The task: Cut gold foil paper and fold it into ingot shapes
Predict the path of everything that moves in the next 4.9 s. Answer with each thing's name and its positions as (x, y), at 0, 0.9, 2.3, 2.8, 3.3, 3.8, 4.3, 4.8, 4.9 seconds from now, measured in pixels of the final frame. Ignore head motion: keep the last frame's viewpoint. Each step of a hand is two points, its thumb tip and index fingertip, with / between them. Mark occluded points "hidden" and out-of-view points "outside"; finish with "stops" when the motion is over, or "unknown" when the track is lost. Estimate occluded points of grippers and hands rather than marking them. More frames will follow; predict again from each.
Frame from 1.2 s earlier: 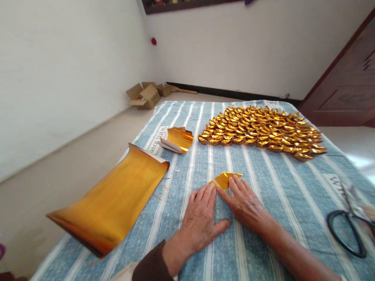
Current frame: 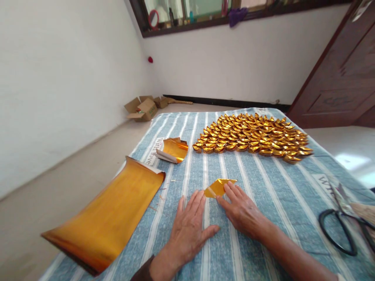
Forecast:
small folded gold foil piece: (219, 188) (220, 187) (220, 187) (223, 188) (222, 198) stops
left hand: (216, 227)/(208, 198) (205, 201)/(213, 197) (208, 189)/(212, 184) (213, 188)/(212, 192) (219, 207)/(218, 210) (220, 200)/(216, 206) (219, 197)/(216, 204) stops
right hand: (228, 206)/(217, 197) (225, 203)/(215, 195) (229, 183)/(227, 179) (234, 189)/(231, 190) (232, 201)/(233, 206) (230, 193)/(231, 199) (229, 192)/(230, 197) stops

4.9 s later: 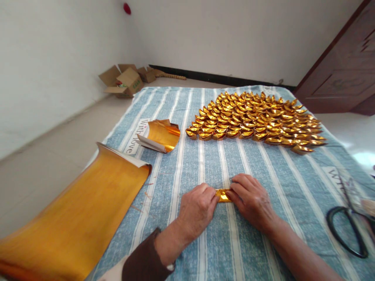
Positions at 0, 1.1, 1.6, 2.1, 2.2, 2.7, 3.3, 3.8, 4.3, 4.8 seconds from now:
left hand: (217, 194)/(213, 202) (208, 199)/(211, 201) (220, 203)/(225, 203) (219, 204)/(226, 203) (218, 204)/(226, 204) (219, 202)/(225, 204) (222, 203)/(222, 199) (219, 204)/(221, 201) (216, 202)/(222, 201) (210, 201)/(219, 202)
right hand: (229, 189)/(229, 193) (229, 191)/(233, 197) (229, 190)/(232, 196) (225, 195)/(231, 195) (225, 196)/(231, 195) (225, 197)/(231, 194) (225, 198)/(231, 195) (224, 199)/(230, 195) (224, 197)/(230, 195) (227, 199)/(230, 194)

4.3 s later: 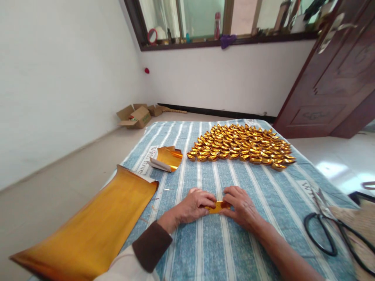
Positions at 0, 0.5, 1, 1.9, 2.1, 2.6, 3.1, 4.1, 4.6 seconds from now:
small folded gold foil piece: (217, 207) (217, 206) (218, 204) (218, 204) (218, 205) (220, 200) (213, 206) (215, 211) (213, 206)
left hand: (212, 212)/(218, 212) (208, 211)/(215, 213) (216, 210)/(216, 209) (210, 206)/(211, 202) (208, 206)/(209, 203) (215, 194)/(213, 200) (212, 213)/(217, 211) (215, 216)/(217, 214) (213, 216)/(216, 213)
right hand: (220, 209)/(225, 207) (223, 212)/(225, 206) (221, 211)/(224, 205) (223, 210)/(221, 196) (223, 210)/(224, 203) (227, 206)/(225, 212) (217, 227)/(215, 234) (222, 221)/(217, 222) (218, 213)/(218, 217)

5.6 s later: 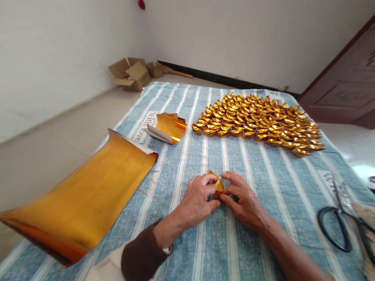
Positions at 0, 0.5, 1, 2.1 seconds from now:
left hand: (218, 204)/(223, 200) (218, 199)/(219, 204) (217, 198)/(218, 194) (215, 192)/(223, 186)

